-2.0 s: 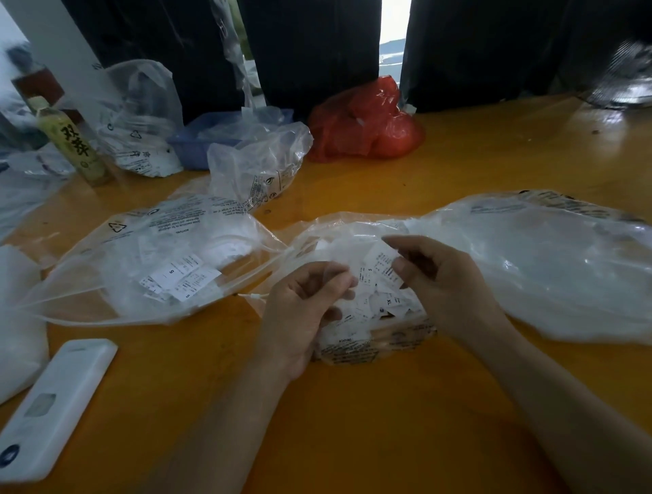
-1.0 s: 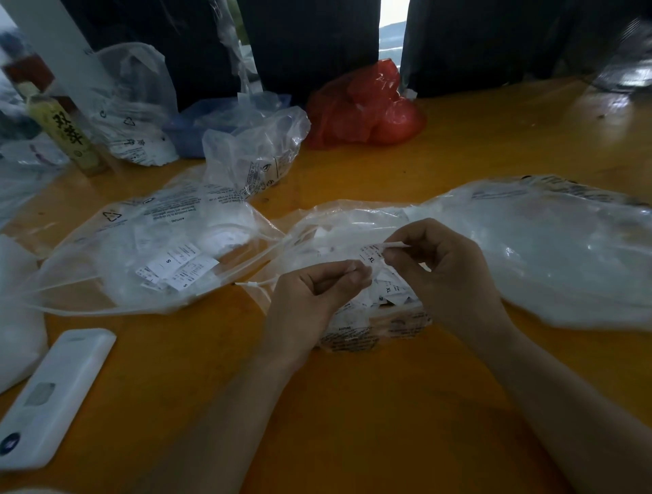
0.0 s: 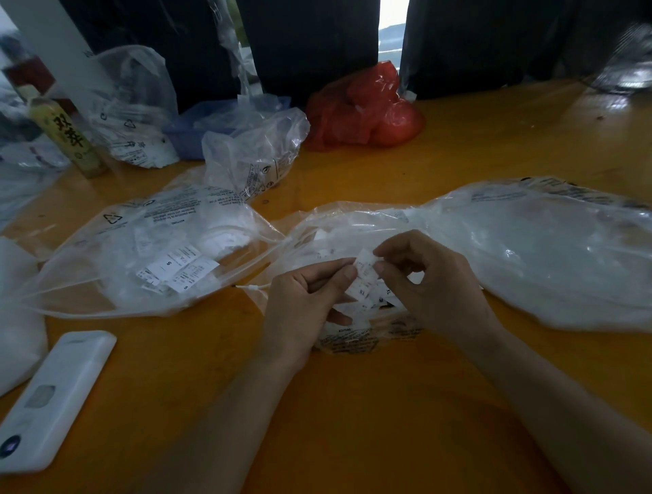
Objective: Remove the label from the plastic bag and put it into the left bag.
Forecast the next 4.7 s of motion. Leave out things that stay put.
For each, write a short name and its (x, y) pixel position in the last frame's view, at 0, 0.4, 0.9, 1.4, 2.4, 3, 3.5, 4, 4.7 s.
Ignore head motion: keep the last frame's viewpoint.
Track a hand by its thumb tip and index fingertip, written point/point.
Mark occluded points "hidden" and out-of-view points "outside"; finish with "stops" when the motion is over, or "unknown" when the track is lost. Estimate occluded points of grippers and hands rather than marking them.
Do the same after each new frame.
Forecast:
white printed label: (366, 266) (357, 283) hidden hidden (172, 267) stops
small clear plastic sleeve: (364, 273) (357, 281) hidden hidden (172, 267) stops
small clear plastic sleeve: hidden hidden hidden hidden (350, 276) (353, 271) (351, 267) (329, 262) (346, 276)
left hand: (351, 269)/(353, 258) (348, 270)/(344, 243) (203, 255)/(215, 256) (221, 249)/(204, 249) (340, 248)/(362, 266) (341, 266)/(346, 256) (334, 259)/(336, 254) (323, 256)/(314, 254) (356, 278)/(348, 265)
right hand: (378, 264)/(377, 250) (377, 266)/(374, 258) (449, 208)/(449, 205) (523, 236)/(520, 251) (368, 271)/(360, 264) (376, 265)/(367, 262) (384, 257)/(368, 256) (358, 293)/(347, 273) (404, 242)/(395, 233)

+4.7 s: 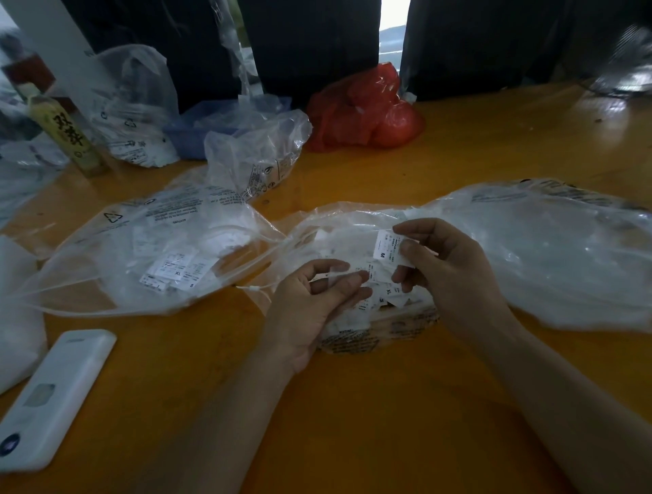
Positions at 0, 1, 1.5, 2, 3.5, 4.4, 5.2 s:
white printed label: (390, 247) (369, 275) (380, 257) (393, 242) (368, 269) (360, 266) hidden
small clear plastic sleeve: (346, 276) (361, 275) (356, 265) (364, 266) (365, 274) (358, 270) hidden
left hand: (357, 278)/(348, 265) (357, 270)/(357, 266) (341, 264)/(342, 255) (349, 265)/(358, 255) (351, 264)/(359, 251) (345, 268)/(340, 238) (203, 254)/(198, 257)
right hand: (404, 243)/(395, 233) (373, 260)/(375, 265) (389, 248)/(381, 233) (398, 241)/(398, 232) (384, 257)/(385, 247) (385, 253)/(388, 249) (528, 235)/(520, 242)

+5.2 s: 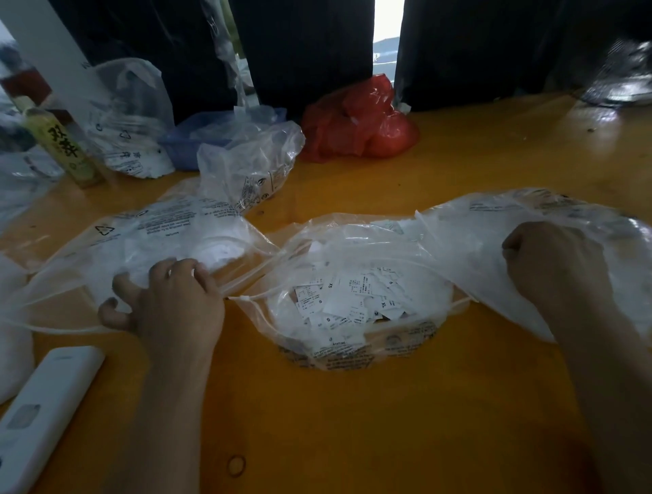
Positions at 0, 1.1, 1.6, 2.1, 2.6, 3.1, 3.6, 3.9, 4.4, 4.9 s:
white printed label: hidden hidden hidden hidden hidden hidden (374, 266) (399, 255) (392, 251) (389, 255)
small clear plastic sleeve: hidden hidden (356, 275) (346, 293) (321, 274) (310, 260) (324, 268) (337, 274) (346, 284) (347, 281)
left hand: (195, 268)/(190, 271) (328, 271)/(341, 278) (359, 279)/(357, 256) (338, 272)/(345, 271) (315, 270)/(315, 260) (313, 268)/(312, 263) (330, 275)/(324, 266) (334, 275)/(336, 262) (341, 280)/(337, 272) (333, 273)/(339, 266)
right hand: (523, 246)/(515, 254) (533, 222)/(530, 243) (368, 279)/(377, 275) (357, 289)/(361, 289) (366, 288)/(355, 271) (365, 275)/(360, 279) (386, 260)/(394, 241) (401, 248)/(393, 253) (388, 256)/(390, 249) (392, 254)/(389, 249)

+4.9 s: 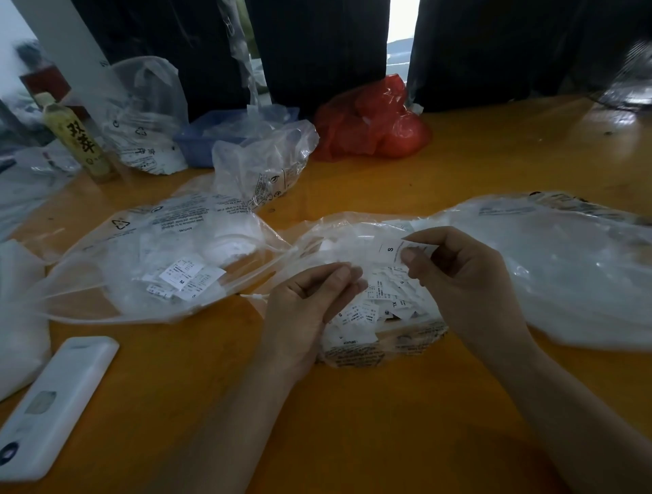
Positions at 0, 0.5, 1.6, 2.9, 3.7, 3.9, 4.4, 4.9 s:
white printed label: (405, 252) (395, 265) (364, 292) (230, 269) (182, 270) stops
small clear plastic sleeve: (362, 277) (369, 276) (363, 292) (230, 269) (182, 270) stops
small clear plastic sleeve: hidden hidden hidden hidden hidden (400, 240) (368, 276) (337, 271)
left hand: (346, 270)/(351, 263) (350, 271)/(356, 263) (355, 277)/(357, 265) (205, 264)/(214, 258) (291, 251)/(306, 256) (359, 272)/(360, 255) (359, 276)/(363, 277) (328, 265)/(323, 263)
right hand: (406, 252)/(403, 247) (398, 262)/(392, 256) (379, 270)/(387, 260) (464, 222)/(459, 218) (531, 213)/(516, 236) (434, 240)/(427, 233) (382, 271)/(377, 265) (368, 294)/(363, 278)

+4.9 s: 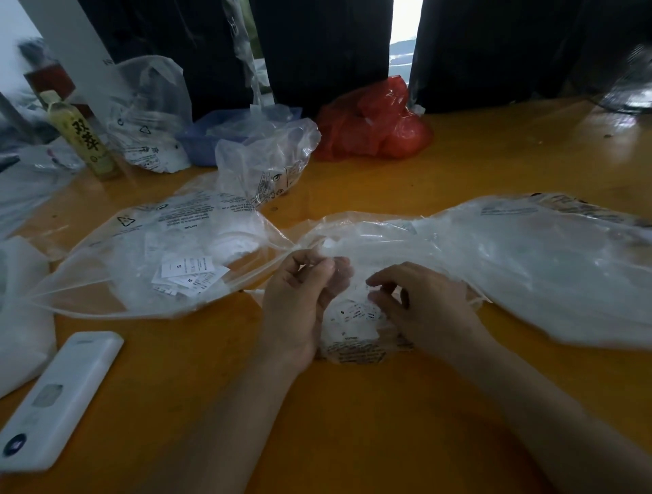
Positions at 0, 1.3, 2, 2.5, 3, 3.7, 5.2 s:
white printed label: hidden (405, 253) (389, 273) (391, 267) (385, 279) (372, 285) hidden
small clear plastic sleeve: (340, 269) (373, 282) (374, 285) (376, 284) (378, 287) (369, 290) hidden
left hand: (331, 263)/(327, 261) (371, 275)/(373, 268) (364, 282)/(368, 269) (371, 283)/(371, 266) (366, 287)/(371, 265) (365, 282)/(360, 256) (215, 261)/(214, 264)
right hand: (370, 291)/(365, 276) (408, 251)/(405, 243) (398, 266)/(386, 259) (401, 261)/(389, 253) (396, 274)/(379, 257) (388, 275)/(383, 264) (539, 250)/(536, 269)

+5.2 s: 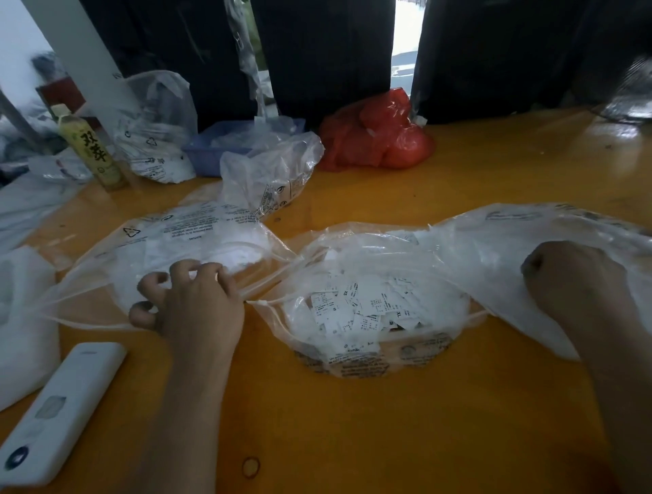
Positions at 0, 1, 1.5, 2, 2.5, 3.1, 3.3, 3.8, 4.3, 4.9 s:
white printed label: hidden hidden hidden hidden hidden hidden hidden (400, 282) (410, 264) (397, 268)
small clear plastic sleeve: hidden (377, 292) (358, 291) (352, 290) (342, 278) (352, 282) (350, 282) (360, 289) (364, 294) (368, 292)
left hand: (219, 272)/(218, 275) (377, 291)/(386, 291) (355, 282)/(352, 292) (350, 283)/(354, 278) (338, 276)/(337, 271) (344, 281)/(346, 274) (339, 276)/(343, 277) (352, 285)/(356, 278) (369, 293)/(363, 281) (369, 292)/(365, 280)
right hand: (543, 262)/(540, 281) (391, 283)/(386, 278) (463, 252)/(457, 255) (541, 254)/(539, 266) (386, 297)/(375, 283) (405, 260)/(392, 281) (390, 289)/(389, 289) (400, 286)/(410, 293) (421, 265)/(422, 267) (414, 263)/(413, 255)

